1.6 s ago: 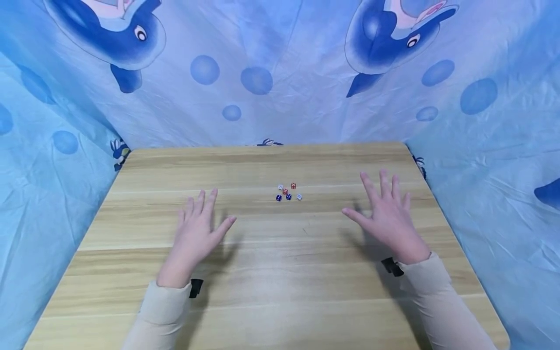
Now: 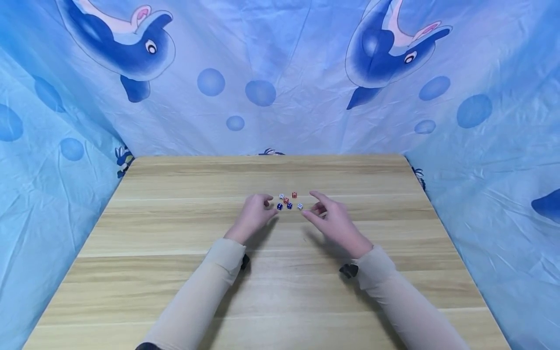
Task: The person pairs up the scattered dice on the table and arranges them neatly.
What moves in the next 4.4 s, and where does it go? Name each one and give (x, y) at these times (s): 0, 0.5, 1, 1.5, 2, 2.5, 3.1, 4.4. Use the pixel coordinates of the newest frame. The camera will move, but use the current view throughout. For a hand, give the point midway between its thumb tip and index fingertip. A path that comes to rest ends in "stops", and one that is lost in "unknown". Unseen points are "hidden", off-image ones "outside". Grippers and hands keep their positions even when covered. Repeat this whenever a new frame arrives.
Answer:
blue die: (279, 206) (279, 206) (280, 206) (280, 212) (284, 228) (286, 234) stops
left hand: (271, 206) (275, 210) (275, 210) (275, 216) (279, 232) (280, 239) stops
right hand: (301, 203) (294, 211) (293, 210) (291, 215) (288, 231) (285, 239) (281, 241) (281, 242)

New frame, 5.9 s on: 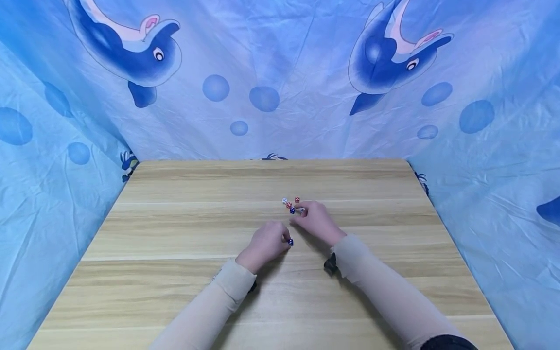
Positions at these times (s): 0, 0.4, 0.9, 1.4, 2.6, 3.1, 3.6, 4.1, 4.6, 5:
blue die: (292, 210) (292, 210) (293, 209) (294, 216) (297, 241) stops
left hand: (285, 247) (285, 247) (285, 247) (286, 247) (286, 248) (286, 248) (286, 247) (286, 246) (281, 221) (285, 208)
right hand: (287, 214) (284, 212) (285, 214) (288, 221) (291, 246) stops

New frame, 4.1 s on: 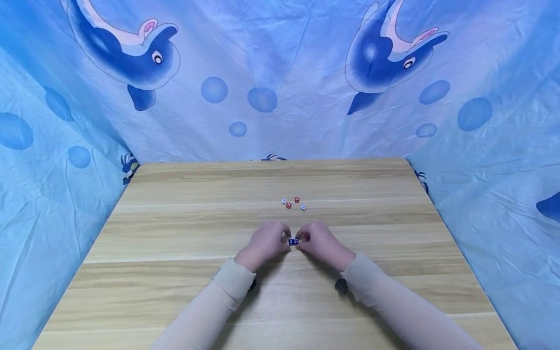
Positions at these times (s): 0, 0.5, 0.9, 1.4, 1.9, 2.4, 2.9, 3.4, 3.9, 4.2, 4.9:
red die: (289, 205) (289, 205) (289, 205) (288, 206) (288, 207) (288, 210) (289, 217) (288, 223) (288, 226) stops
left hand: (285, 246) (281, 221) (284, 208) (285, 209) (284, 212) (283, 215) (284, 222) (284, 229) (284, 232) stops

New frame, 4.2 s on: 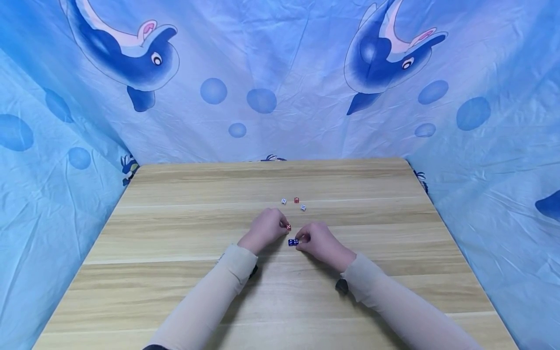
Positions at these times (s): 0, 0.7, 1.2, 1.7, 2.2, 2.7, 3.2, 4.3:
right hand: (291, 247) (291, 247) (295, 242) (300, 207) (295, 199) (292, 200) stops

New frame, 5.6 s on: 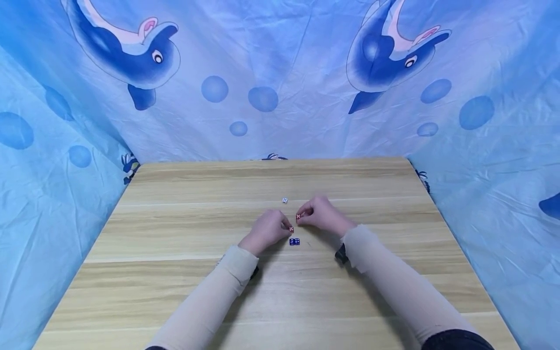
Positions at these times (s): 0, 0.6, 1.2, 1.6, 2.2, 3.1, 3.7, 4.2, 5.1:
red die: (298, 216) (299, 227) (296, 230) stops
white die: (284, 199) (284, 199) (284, 199) (284, 199) (284, 199) (284, 199) (285, 201) (285, 201) (287, 215)
left hand: (287, 234) (286, 234) (287, 234) (287, 234) (286, 235) (275, 202) (282, 204) (281, 206) (283, 220)
right hand: (292, 222) (292, 232) stops

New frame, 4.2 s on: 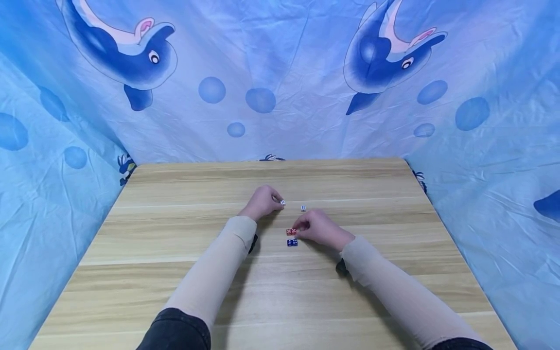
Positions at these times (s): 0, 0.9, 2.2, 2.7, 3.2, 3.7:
white die: (283, 202) (285, 216) (287, 220) (287, 221) (287, 220) hidden
left hand: (278, 207) (281, 221) stops
right hand: (288, 236) (289, 236) (295, 226) (298, 207) (297, 210) unknown

